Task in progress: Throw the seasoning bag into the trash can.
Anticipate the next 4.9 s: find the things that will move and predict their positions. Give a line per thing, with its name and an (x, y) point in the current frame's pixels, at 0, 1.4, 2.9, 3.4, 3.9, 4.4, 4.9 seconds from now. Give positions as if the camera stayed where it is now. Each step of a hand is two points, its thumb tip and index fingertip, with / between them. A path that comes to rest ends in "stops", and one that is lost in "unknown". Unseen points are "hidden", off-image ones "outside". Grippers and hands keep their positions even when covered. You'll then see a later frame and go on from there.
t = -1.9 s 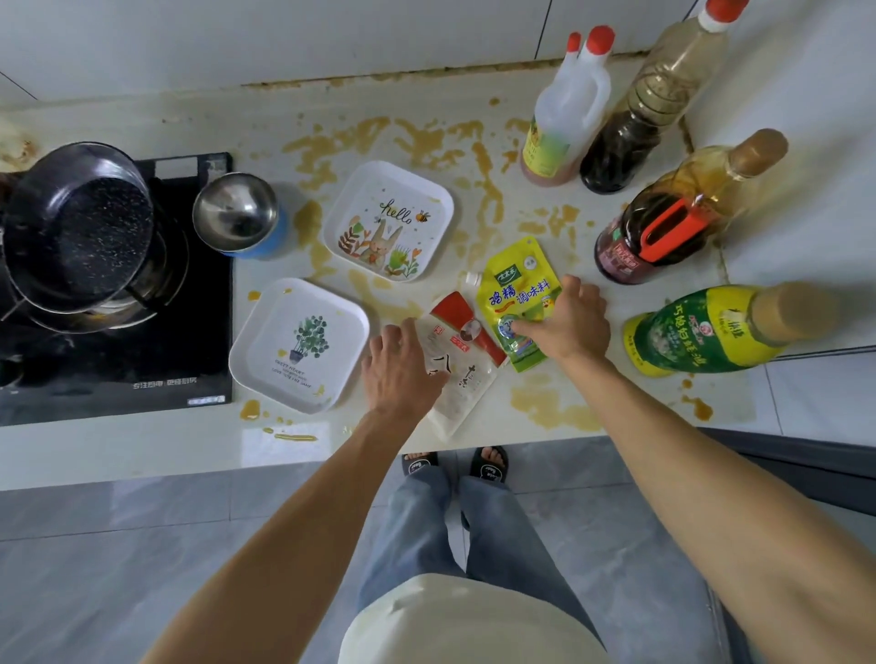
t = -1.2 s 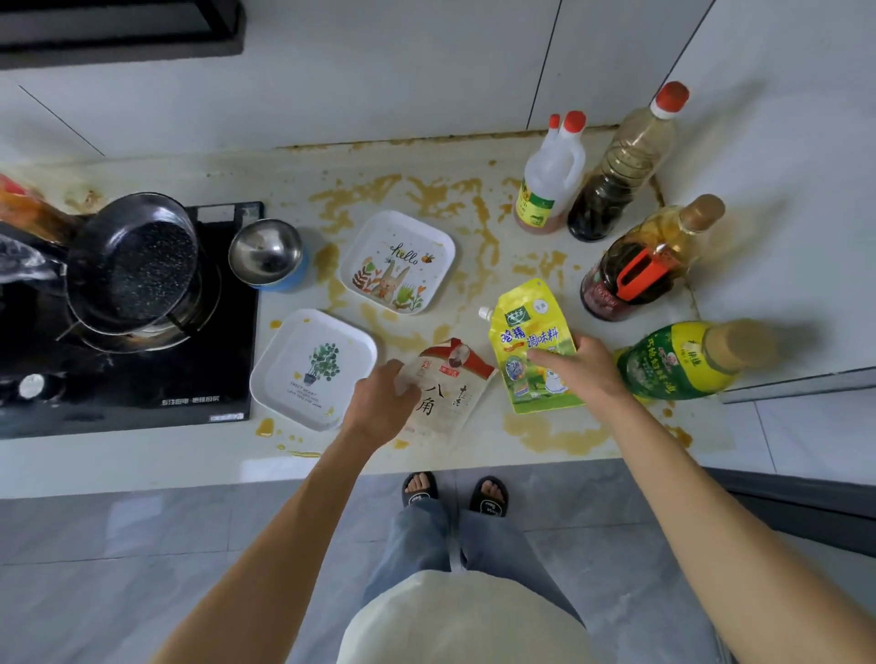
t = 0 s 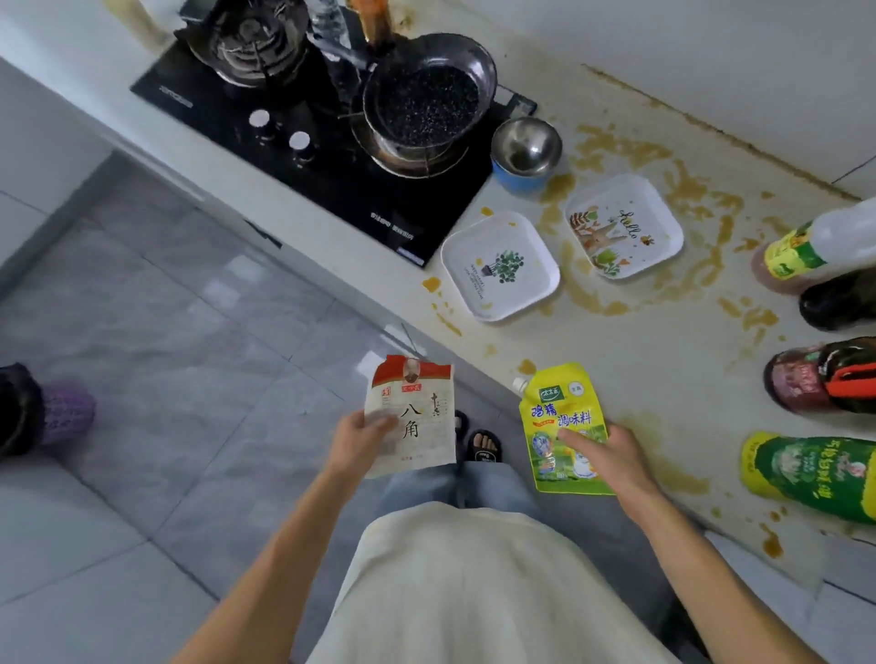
white and red star anise bag: (411, 413) (54, 503) outside outside outside outside (11, 427)
yellow-green spouted seasoning pouch: (564, 429) (193, 340) outside outside outside outside (14, 406)
left hand: (393, 422)/(396, 421) (43, 521)/(42, 516) outside outside outside outside (9, 432)/(18, 432)
right hand: (559, 434)/(560, 432) (190, 347)/(199, 344) outside outside outside outside (17, 408)/(25, 405)

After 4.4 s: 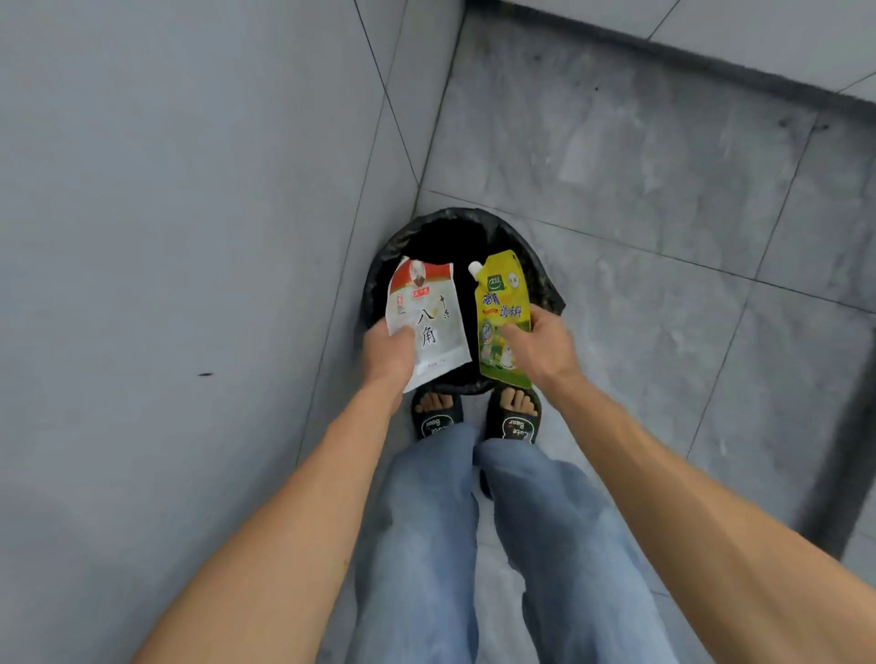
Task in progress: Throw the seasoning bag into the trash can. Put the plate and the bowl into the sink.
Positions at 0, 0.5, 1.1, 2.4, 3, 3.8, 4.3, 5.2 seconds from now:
yellow-green spouted seasoning pouch: (502, 318) (468, 294) (481, 305) (481, 305) (481, 305) hidden hidden hidden
left hand: (407, 339)/(421, 319) (428, 322)/(425, 312) (404, 503)/(419, 474) outside outside outside outside outside
right hand: (505, 327)/(494, 317) (475, 324)/(475, 313) (634, 514)/(605, 494) outside outside outside outside outside

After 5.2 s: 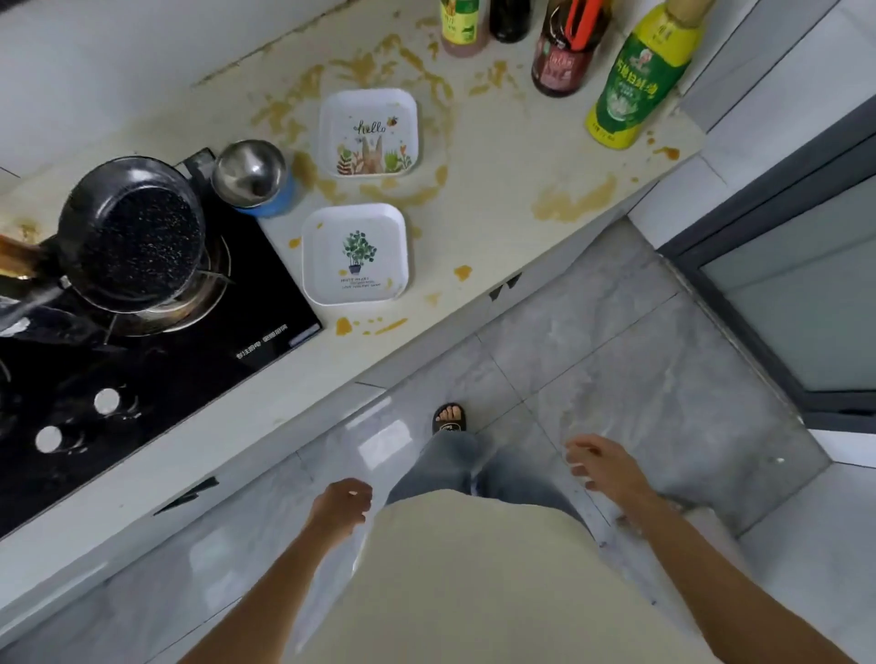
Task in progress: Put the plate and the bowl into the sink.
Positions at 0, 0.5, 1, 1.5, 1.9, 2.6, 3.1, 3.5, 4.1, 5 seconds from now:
white square plate with potted plant print: (356, 253) (356, 253) (356, 253) (356, 253) (363, 262) (328, 247) (386, 205) (404, 206) (435, 213) (454, 219)
white square plate with hello rabbit print: (368, 133) (368, 133) (368, 133) (368, 133) (371, 135) (393, 156) (438, 160) hidden hidden hidden
small steel bowl with blue exterior: (252, 177) (252, 177) (252, 177) (252, 177) (252, 177) (252, 177) (252, 177) (252, 177) (251, 178) (318, 277)
left hand: (357, 504)/(364, 506) (401, 378)/(416, 377) (397, 411)/(405, 404) (301, 256)/(307, 252) (304, 250)/(301, 253) (263, 260)/(274, 267) (318, 212)/(326, 219) (345, 210)/(344, 211) (260, 198)/(267, 215) (325, 309)/(321, 297)
right hand: (572, 451)/(567, 451) (618, 398)/(614, 404) (516, 225)/(512, 230) (412, 142)/(417, 148) (409, 138)/(423, 141) (425, 121)/(424, 142) (432, 136)/(435, 179) (434, 174)/(430, 174) (461, 179)/(450, 171) (482, 188)/(469, 179)

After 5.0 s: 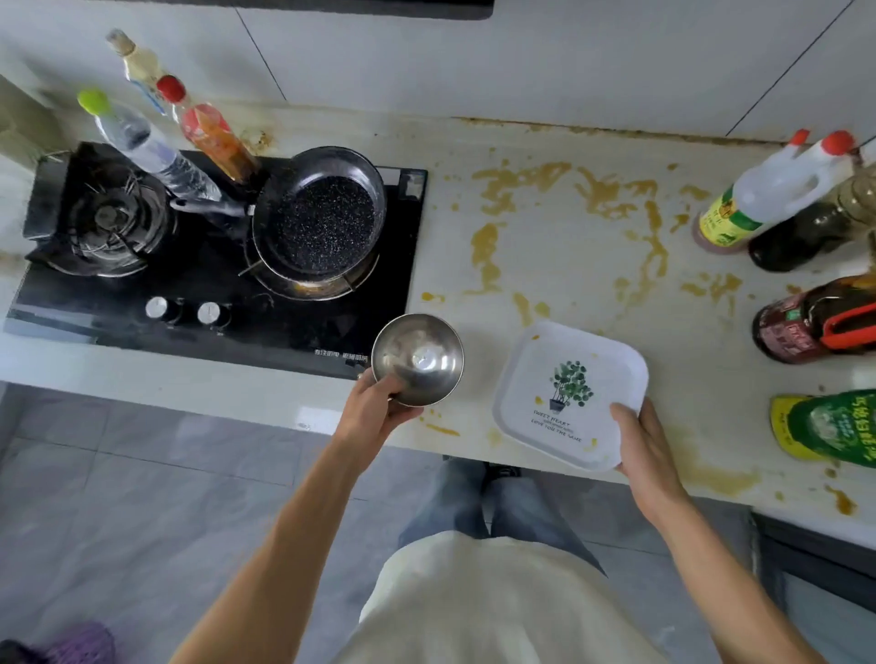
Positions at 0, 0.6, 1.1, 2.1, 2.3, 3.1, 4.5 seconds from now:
white square plate with potted plant print: (569, 394) (486, 448) (302, 541) (32, 540) outside outside outside
small steel bowl with blue exterior: (418, 360) (350, 616) outside outside outside outside outside
left hand: (402, 387)/(408, 372) (361, 642)/(363, 624) outside outside outside outside outside
right hand: (615, 406)/(609, 392) (527, 440)/(511, 436) (328, 512)/(303, 518) (35, 510)/(33, 511) outside outside outside

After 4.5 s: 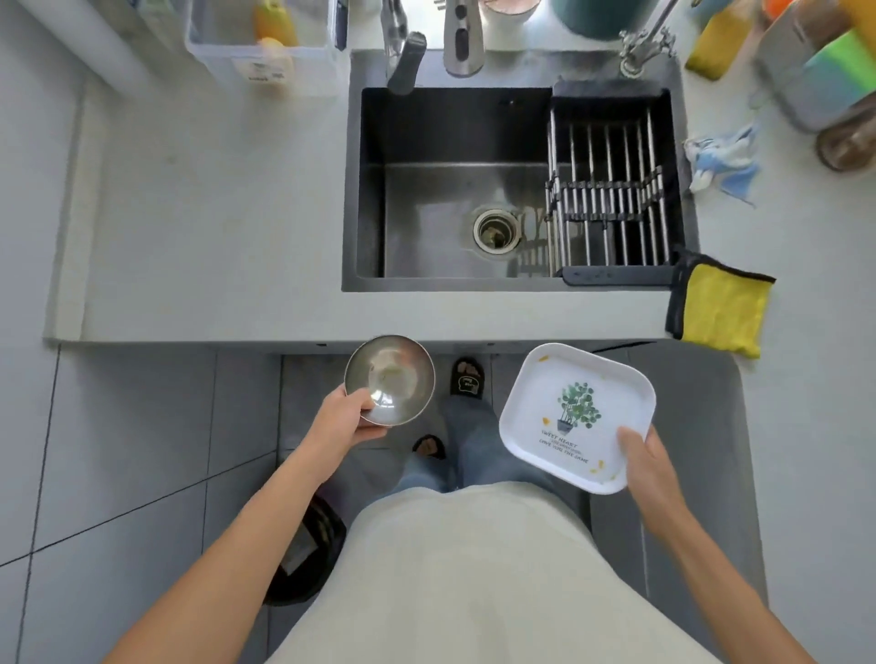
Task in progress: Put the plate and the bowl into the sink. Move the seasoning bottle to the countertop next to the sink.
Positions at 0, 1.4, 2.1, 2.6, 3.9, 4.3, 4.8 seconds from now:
white square plate with potted plant print: (576, 418) (482, 239) (487, 233) (490, 231) (490, 231) hidden hidden
small steel bowl with blue exterior: (390, 381) (417, 220) (419, 220) (419, 220) (419, 220) hidden hidden
left hand: (369, 405)/(375, 397) (410, 248)/(413, 245) (409, 240)/(409, 247) (403, 275)/(412, 277) (535, 491)/(533, 506) (563, 559)/(555, 567) outside
right hand: (622, 433)/(611, 412) (513, 237)/(508, 237) (515, 236)/(523, 238) (545, 270)/(529, 266) outside outside outside

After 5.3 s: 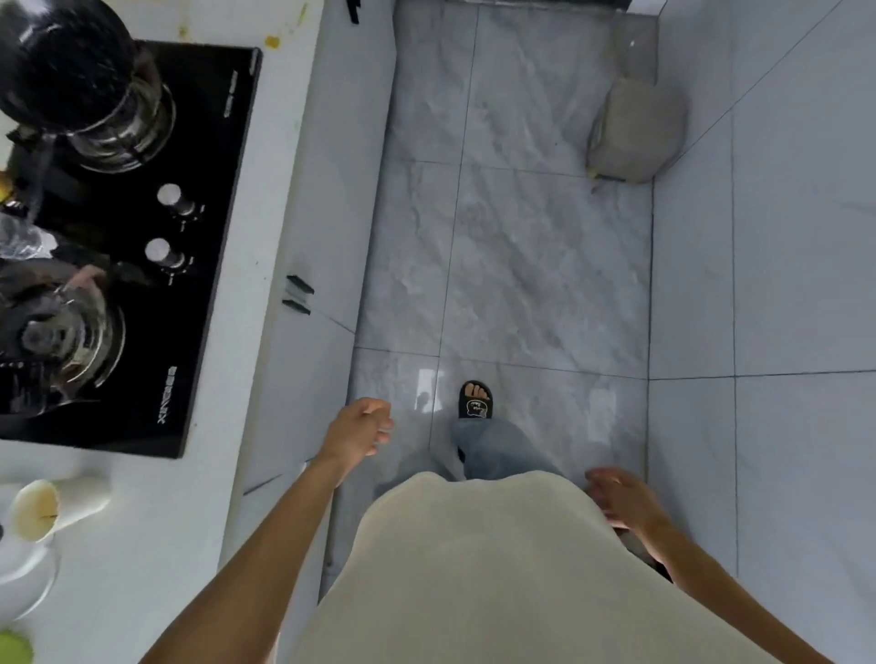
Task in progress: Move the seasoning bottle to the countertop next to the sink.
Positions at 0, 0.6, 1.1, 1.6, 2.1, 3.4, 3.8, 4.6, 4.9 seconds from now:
left hand: (386, 411)/(389, 413) (350, 347)/(353, 354) (381, 121)/(385, 133) (394, 68)/(397, 80) (374, 65)/(377, 55) outside outside outside outside
right hand: (597, 483)/(587, 485) (547, 221)/(537, 227) (580, 202)/(572, 212) (571, 24)/(565, 40) outside outside outside outside outside

